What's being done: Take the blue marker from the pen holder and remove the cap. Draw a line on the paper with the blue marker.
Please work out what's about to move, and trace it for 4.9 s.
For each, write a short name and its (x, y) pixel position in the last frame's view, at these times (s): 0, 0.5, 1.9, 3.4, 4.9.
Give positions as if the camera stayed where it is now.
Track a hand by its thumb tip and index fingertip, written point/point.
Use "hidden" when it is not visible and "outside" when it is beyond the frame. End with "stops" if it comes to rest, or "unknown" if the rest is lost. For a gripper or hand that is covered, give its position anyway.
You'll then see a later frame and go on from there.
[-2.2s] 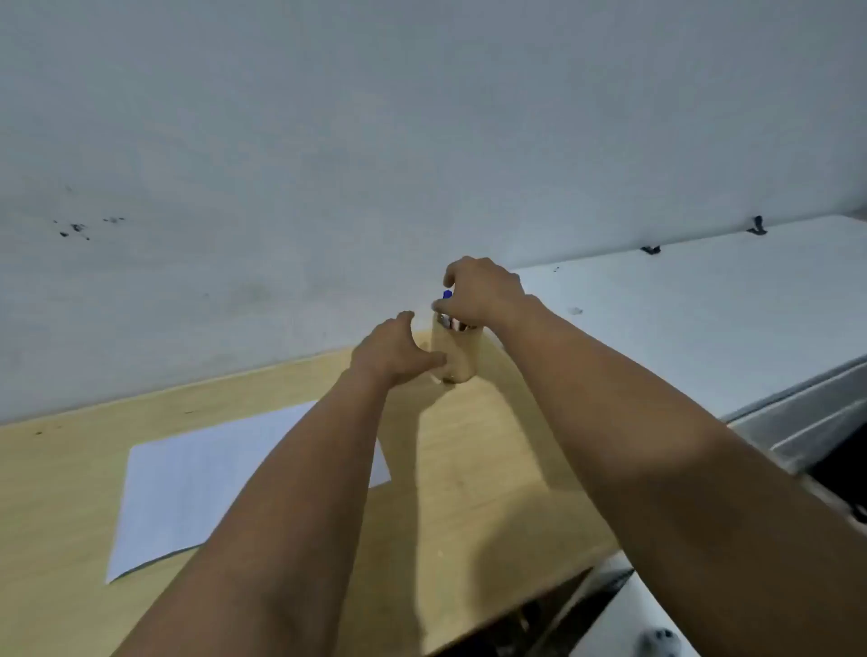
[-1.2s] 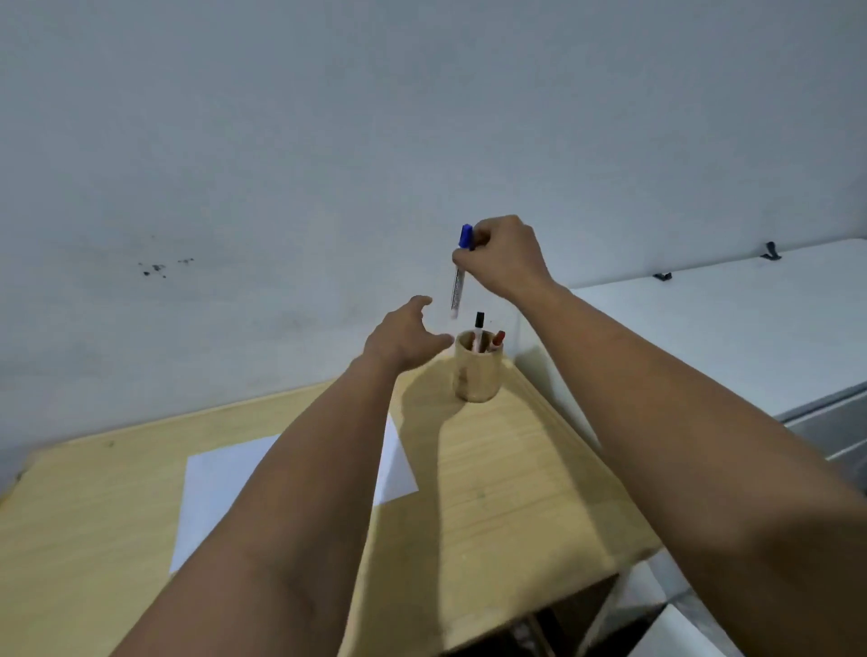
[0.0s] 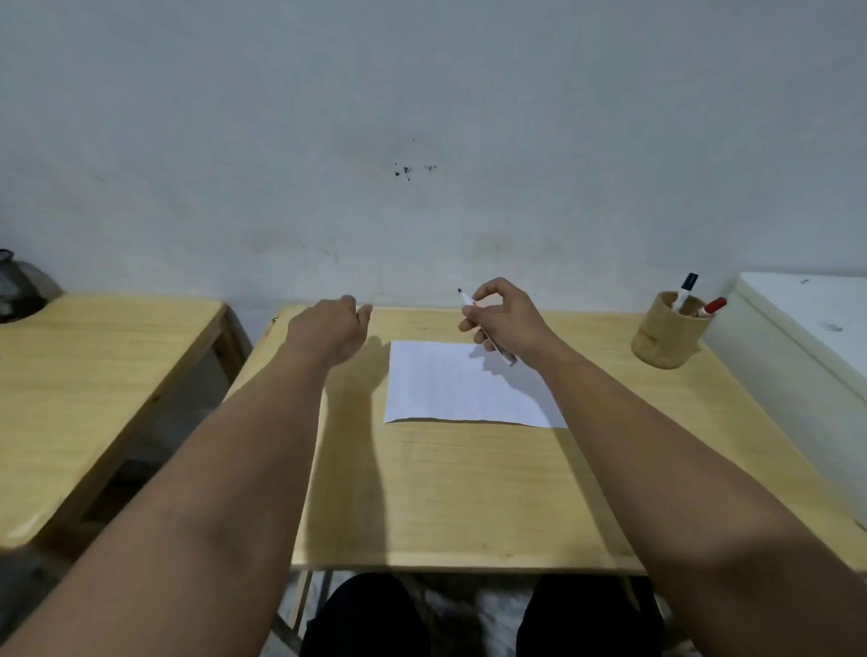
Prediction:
blue marker: (488, 328) (510, 280) (428, 332) (443, 299) (419, 336)
left hand: (364, 303)/(346, 321) (382, 335)/(359, 334) (416, 413)/(401, 374) (411, 409)/(384, 379) (411, 407)/(385, 376)
right hand: (468, 312)/(476, 307) (486, 290)/(485, 272) (408, 322)/(406, 332) (418, 285)/(423, 300) (406, 338)/(409, 351)

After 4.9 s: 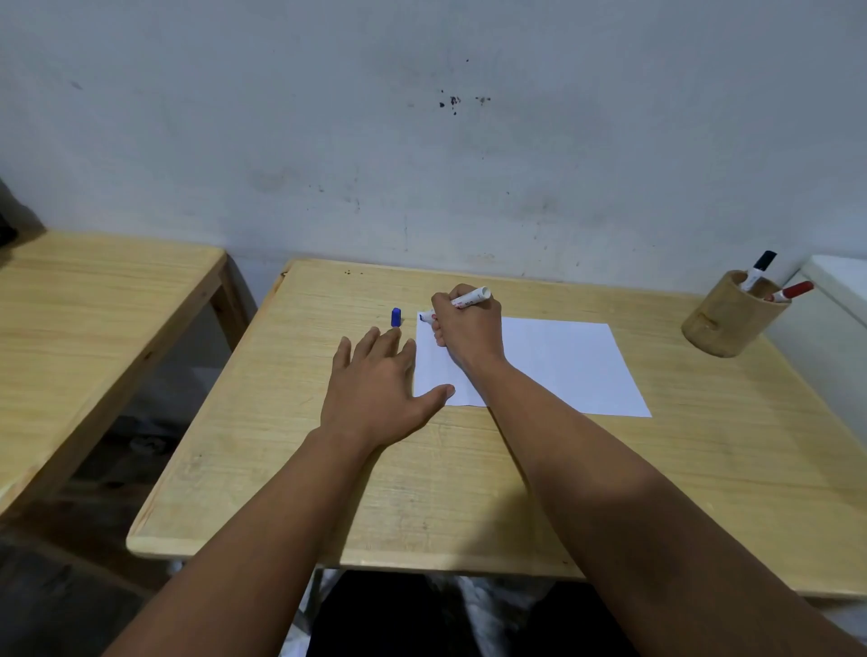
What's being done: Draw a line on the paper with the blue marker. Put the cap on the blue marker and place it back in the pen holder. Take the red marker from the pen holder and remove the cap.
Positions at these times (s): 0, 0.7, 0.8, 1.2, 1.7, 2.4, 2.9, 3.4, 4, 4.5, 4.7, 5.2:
blue marker: (458, 303) (483, 266) (481, 276) (477, 304) (516, 297) (622, 275) (789, 244) (757, 283) stops
blue marker cap: (396, 317) (396, 317) (395, 314) (423, 277) (466, 266) (621, 222) (823, 199) (774, 261) stops
red marker: (778, 297) (778, 297) (778, 297) (778, 297) (778, 297) (778, 297) (778, 297) (803, 276) (839, 247) (703, 235) (615, 273) (538, 277)
red marker cap: (798, 289) (798, 289) (798, 289) (798, 289) (798, 289) (798, 289) (798, 289) (839, 254) outside (699, 191) hidden hidden
left hand: (447, 384)/(414, 346) (409, 318)/(396, 289) (397, 315)/(396, 302) (413, 270)/(420, 269) (460, 259)/(466, 259) (631, 207)/(623, 205) (751, 320)/(704, 256) (767, 333)/(740, 288) (754, 323)/(716, 247) (711, 150)/(660, 232) (604, 163)/(576, 242) (407, 256)/(376, 280)
right hand: (440, 304)/(444, 320) (493, 277)/(486, 263) (493, 289)/(483, 275) (487, 310)/(478, 303) (524, 306)/(515, 299) (618, 278)/(608, 261) (799, 240)/(803, 231) (775, 268)/(780, 263) outside (700, 223)/(680, 216) (594, 241)/(574, 243) (537, 281)/(535, 262)

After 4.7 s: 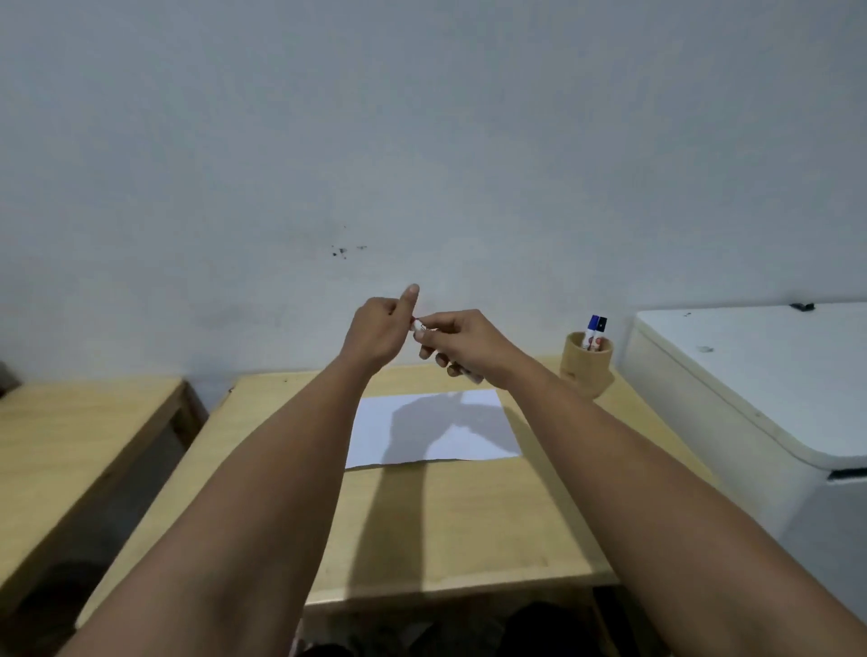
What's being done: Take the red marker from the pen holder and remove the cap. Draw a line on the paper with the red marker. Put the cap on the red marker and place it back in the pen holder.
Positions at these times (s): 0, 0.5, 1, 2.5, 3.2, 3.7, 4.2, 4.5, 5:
red marker: (444, 350) (414, 360) (440, 348) (372, 390) (377, 382) (405, 363) (400, 388) (414, 378) (484, 360)
red marker cap: hidden hidden hidden (308, 419) (308, 419) (308, 419) (344, 382) (379, 363) (459, 344)
left hand: (414, 284)/(411, 334) (313, 360)/(294, 382) (326, 410)/(300, 412) (351, 458)/(334, 437) (351, 457)/(332, 441) (320, 413)/(308, 393) (340, 375)/(345, 378) (376, 356)/(379, 358) (455, 341)/(460, 345)
right hand: (419, 332)/(411, 334) (413, 363)/(408, 350) (413, 346)/(414, 339) (351, 391)/(351, 405) (349, 376)/(355, 387) (401, 357)/(399, 360) (409, 397)/(405, 386) (425, 388)/(415, 376) (486, 367)/(483, 360)

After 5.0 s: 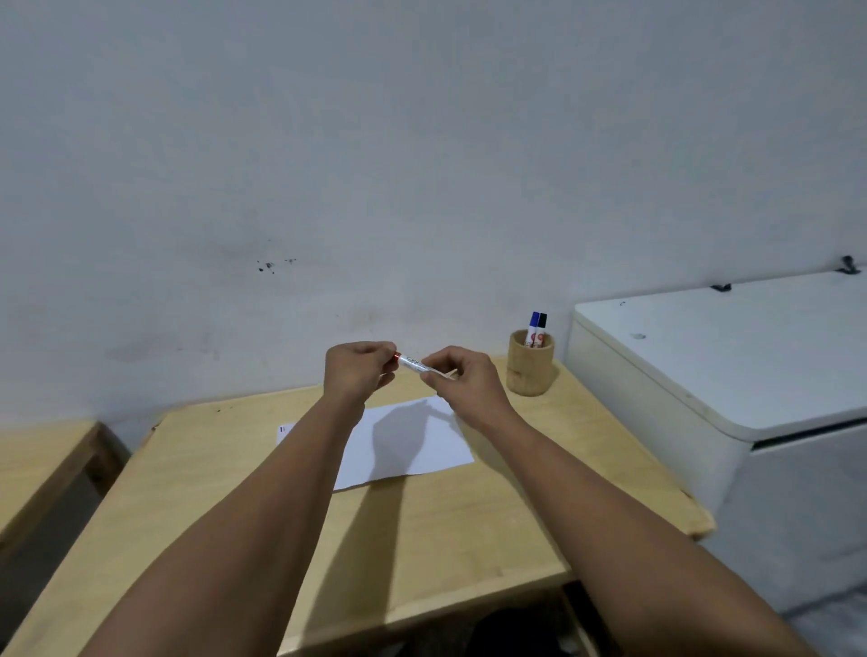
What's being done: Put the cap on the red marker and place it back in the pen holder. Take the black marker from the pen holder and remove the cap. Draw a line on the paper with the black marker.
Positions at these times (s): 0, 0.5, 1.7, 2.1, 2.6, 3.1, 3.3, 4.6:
red marker: (424, 368) (543, 299) (519, 336) stops
red marker cap: (396, 355) (549, 264) (518, 320) stops
black marker: (539, 339) hidden (532, 291) (389, 370) (311, 394) (331, 376) (336, 353) (315, 410)
black marker cap: (543, 320) hidden (525, 246) (353, 353) (285, 390) (251, 424) (238, 437) (230, 438)
left hand: (392, 352)/(397, 356) (513, 344)/(486, 318) (502, 321)/(484, 312) (351, 319)/(355, 369) (272, 376)/(286, 403) (246, 426)/(229, 443) (251, 426)/(228, 438) (282, 482)/(256, 454)
right hand: (426, 376)/(422, 369) (537, 301)/(543, 295) (521, 253)/(515, 263) (360, 362)/(357, 367) (298, 398)/(295, 404) (323, 360)/(315, 353) (326, 362)/(316, 345) (291, 417)/(297, 429)

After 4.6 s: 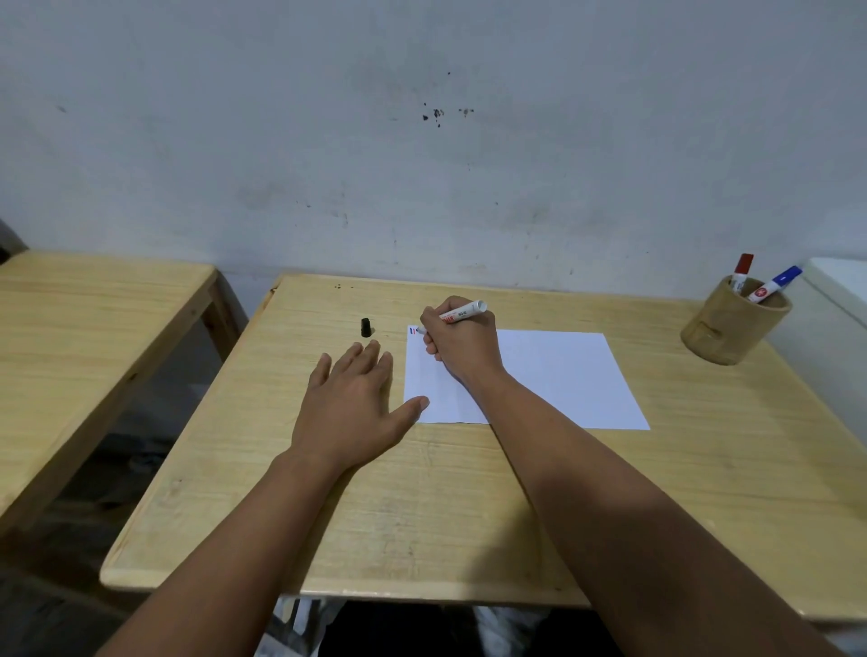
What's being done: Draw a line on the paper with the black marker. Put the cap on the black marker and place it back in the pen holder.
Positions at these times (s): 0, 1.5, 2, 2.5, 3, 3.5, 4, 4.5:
black marker: (455, 316) (456, 314) (505, 272) (485, 316) (532, 296) (608, 294) (809, 240) (765, 276)
black marker cap: (366, 326) (366, 326) (366, 326) (384, 319) (477, 266) (575, 269) (835, 186) (774, 247)
left hand: (422, 393)/(387, 350) (421, 394)/(387, 351) (415, 369)/(384, 339) (374, 316)/(384, 322) (469, 256)/(471, 268) (571, 265)/(565, 278) (742, 255)/(722, 234) (772, 331)/(743, 294)
right hand: (429, 317)/(431, 333) (428, 317)/(433, 333) (507, 260)/(497, 262) (511, 330)/(499, 315) (548, 315)/(545, 299) (616, 307)/(616, 300) (805, 249)/(804, 233) (759, 283)/(762, 273)

